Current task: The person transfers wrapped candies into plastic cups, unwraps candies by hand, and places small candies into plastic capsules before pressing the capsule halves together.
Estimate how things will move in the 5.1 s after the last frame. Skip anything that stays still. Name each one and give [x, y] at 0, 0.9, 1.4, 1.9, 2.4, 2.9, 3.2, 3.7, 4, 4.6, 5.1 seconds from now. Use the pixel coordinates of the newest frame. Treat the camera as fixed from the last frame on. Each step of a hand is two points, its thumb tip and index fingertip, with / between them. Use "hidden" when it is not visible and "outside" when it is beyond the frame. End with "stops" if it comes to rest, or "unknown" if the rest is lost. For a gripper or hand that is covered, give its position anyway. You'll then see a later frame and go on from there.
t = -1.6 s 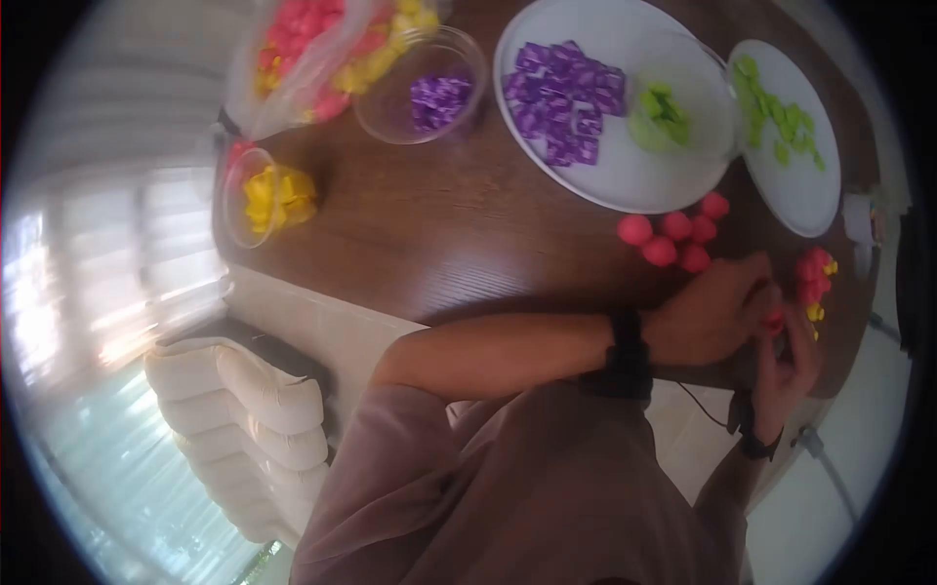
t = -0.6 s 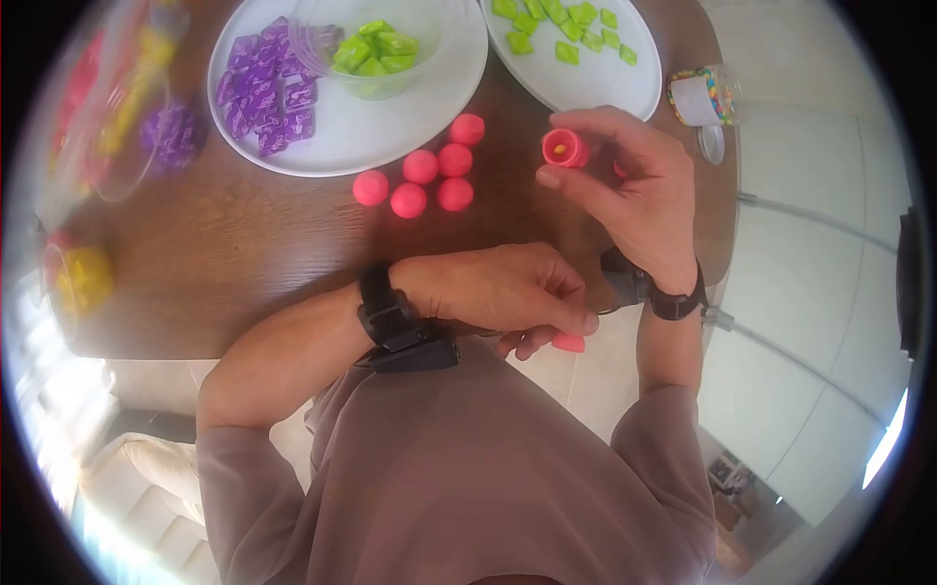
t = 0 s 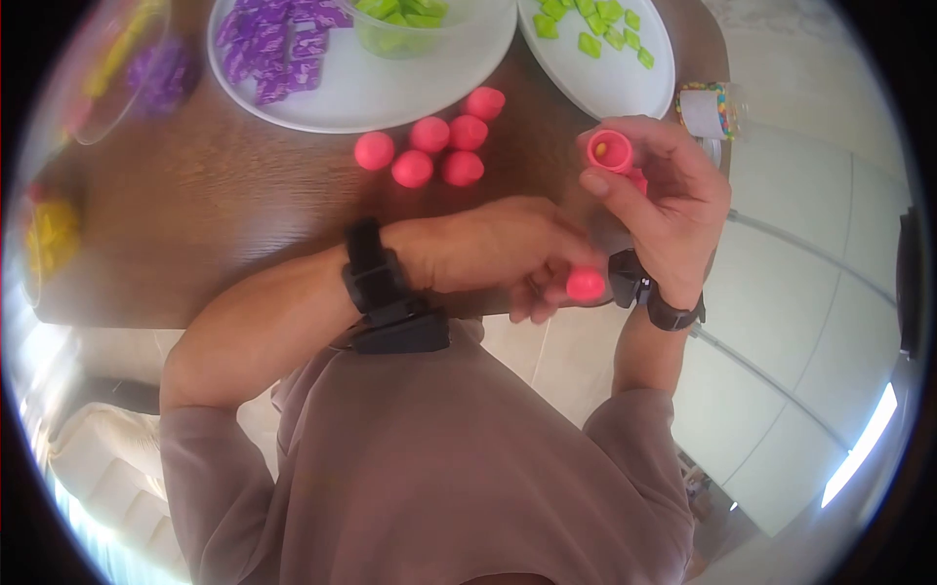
pink capsule body: [611, 152] [610, 180] [584, 161] [569, 76] outside [588, 25] [634, 221] [611, 236] [608, 241] [606, 173] [501, 138]
pink capsule cap: [584, 284] [581, 257] [562, 307] [564, 307] [564, 309] [578, 292] [592, 224] [600, 224] [601, 230] [609, 165] [508, 135]
small yellow candy: [600, 149] [604, 179] [578, 161] [560, 77] hidden hidden hidden hidden hidden hidden hidden
left hand: [604, 268]/[568, 297] [599, 225]/[569, 266] [596, 280]/[559, 313] [598, 288]/[562, 312] [593, 290]/[553, 314] [601, 274]/[560, 301] [595, 205]/[584, 240] [602, 208]/[587, 225] [605, 219]/[592, 230] [585, 334]/[568, 312] [469, 400]/[472, 391]
right hand: [578, 177]/[599, 123] [588, 200]/[605, 161] [564, 183]/[581, 136] [544, 103]/[561, 43] outside [564, 61]/outside [610, 234]/[640, 185] [594, 247]/[618, 208] [589, 255]/[600, 217] [600, 176]/[605, 149] [532, 194]/[539, 137]

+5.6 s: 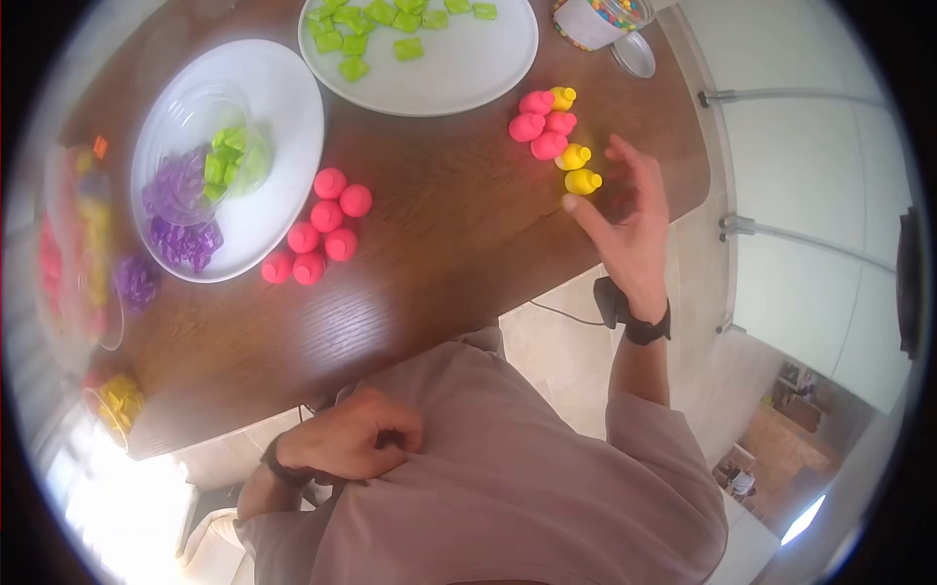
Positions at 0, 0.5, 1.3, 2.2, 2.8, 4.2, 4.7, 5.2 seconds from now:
yellow capsule body: [571, 158] [493, 272] [397, 302] [373, 95] [336, 148] outside [375, 337] [362, 350]
yellow capsule cap: [583, 154] [492, 207] [348, 304] [375, 347] [347, 349] [345, 354] [346, 332] [347, 335]
left hand: [391, 447]/[403, 446] [475, 339]/[462, 308] [299, 327]/[317, 335] [322, 338]/[337, 349] [316, 338]/[339, 333] [328, 340]/[341, 341] [322, 319]/[335, 323] [334, 327]/[337, 320]
right hand: [580, 188]/[599, 154] [487, 274]/[490, 244] [390, 323]/[387, 283] [360, 120]/[352, 72] [332, 167]/[318, 133] [671, 3]/outside [382, 364]/[371, 329] [387, 366]/[378, 343]

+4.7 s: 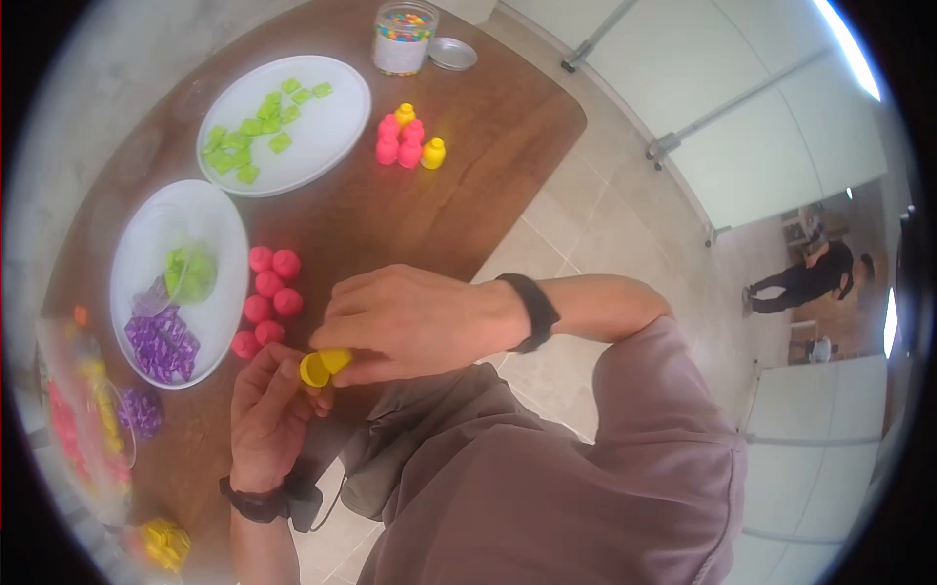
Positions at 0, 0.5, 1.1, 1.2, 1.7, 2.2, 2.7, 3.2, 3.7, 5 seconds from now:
yellow capsule body: [335, 358] [329, 374] [361, 344] [343, 311] [296, 314] stops
yellow capsule cap: [315, 370] [320, 377] [342, 357] [326, 319] [294, 330] stops
clear plastic cup of green candies: [176, 266] [176, 266] [176, 266] [176, 266] [176, 266] [176, 266] [176, 266] [180, 271] [183, 306] [206, 320]
left hand: [285, 360]/[301, 363] [303, 369]/[306, 367] [346, 391]/[336, 366] [344, 390]/[334, 365] [346, 404]/[340, 391] [344, 405]/[339, 387] [337, 407]/[333, 389] [338, 407]/[335, 392] [201, 337]/[102, 316] [231, 326]/[129, 310]
right hand: [350, 379]/[325, 348] [358, 381]/[337, 358] [372, 377]/[351, 359] [352, 347]/[330, 325] [334, 324]/[288, 293] [173, 245]/[161, 253] [166, 274]/[167, 261] [176, 255]/[176, 254] [186, 312]/[184, 299] [209, 291]/[214, 293]

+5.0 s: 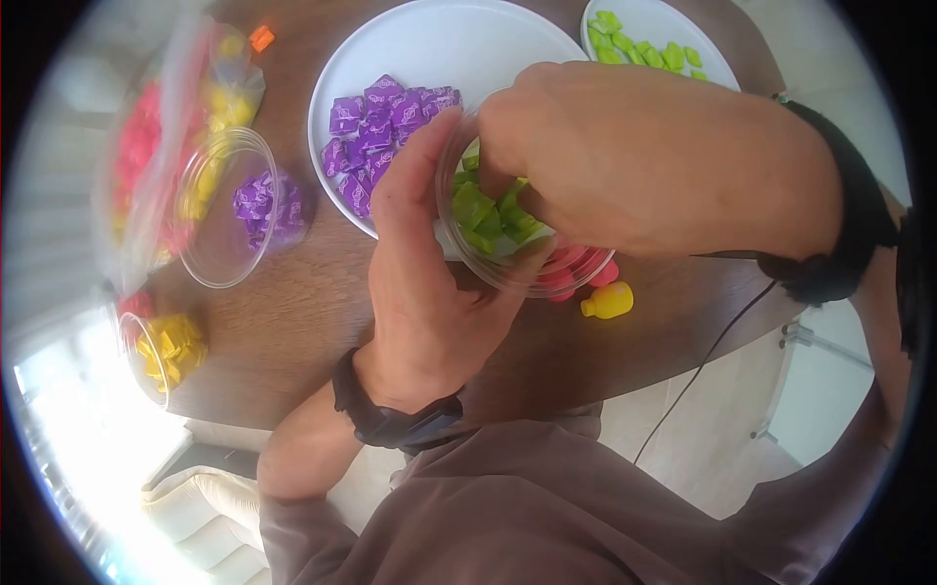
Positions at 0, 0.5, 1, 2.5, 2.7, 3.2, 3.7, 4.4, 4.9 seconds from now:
clear plastic cup of green candies: [512, 212] [493, 209] [500, 219] [511, 237] [511, 237] [483, 199] [474, 198] [464, 183] [459, 194]
left hand: [544, 251]/[440, 111] [540, 240]/[424, 111] [533, 250]/[444, 124] [556, 267]/[466, 122] [557, 266]/[473, 126] [523, 253]/[413, 104] [515, 256]/[431, 105] [551, 270]/[409, 93] [516, 252]/[418, 100]
right hand: [565, 199]/[551, 195] [514, 208]/[525, 204] [540, 230]/[550, 227] [572, 241]/[570, 246] unknown

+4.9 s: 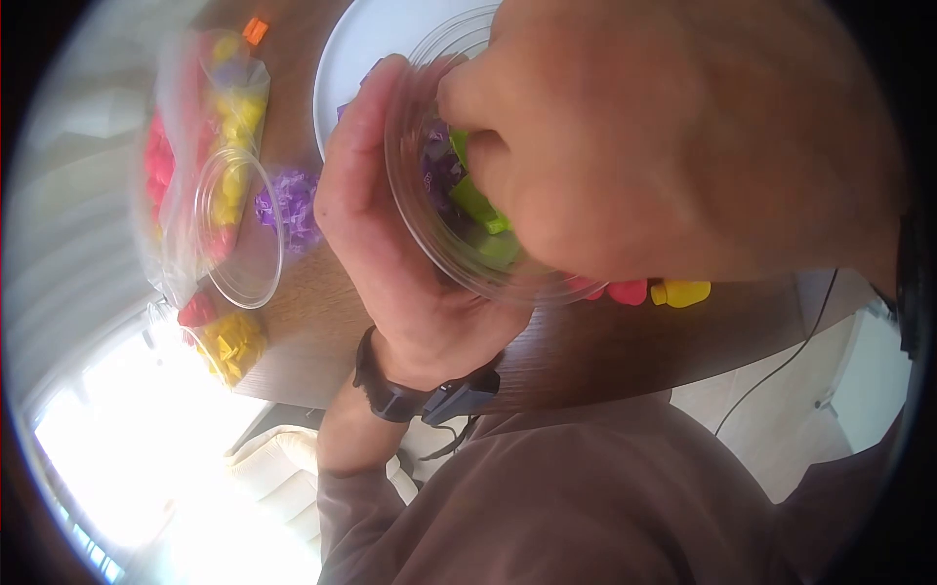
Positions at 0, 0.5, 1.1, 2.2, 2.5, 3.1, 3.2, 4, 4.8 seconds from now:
clear plastic cup of green candies: [483, 173] [518, 164] [502, 170] [511, 150] [500, 143] [518, 148] [521, 150] [338, 193] [569, 146]
left hand: [561, 237]/[381, 85] [545, 231]/[375, 82] [546, 204]/[390, 67] [548, 225]/[381, 91] [537, 231]/[402, 92] [542, 251]/[418, 104] [527, 253]/[423, 119] [492, 256]/[404, 138] [575, 271]/[463, 84]
right hand: [599, 221]/[608, 214] [618, 249]/[631, 230] [614, 273]/[613, 250] [557, 263]/[536, 223] [573, 260]/[544, 215] [569, 272]/[563, 236] [551, 274]/[542, 234] [696, 211]/[721, 204] [654, 308]/[601, 294]

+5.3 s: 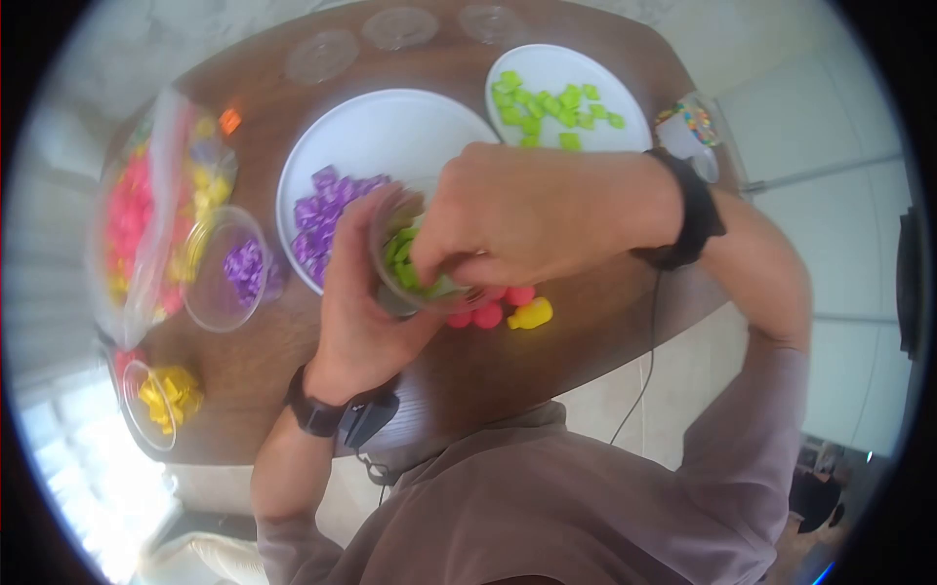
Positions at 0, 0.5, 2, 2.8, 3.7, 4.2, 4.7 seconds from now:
yellow capsule body: [536, 312] [536, 312] [536, 312] [536, 312] [536, 312] [535, 309] [515, 295]
yellow capsule cap: [517, 319] [517, 319] [517, 319] [517, 319] [517, 319] [526, 318] [498, 317]
clear plastic cup of green candies: [420, 252] [414, 242] [629, 259] [594, 226] stops
left hand: [454, 298]/[397, 185] [442, 290]/[381, 177] [631, 306]/[647, 196] unknown
right hand: [476, 273]/[459, 284] [766, 84]/[765, 69] [685, 130]/[665, 121] unknown

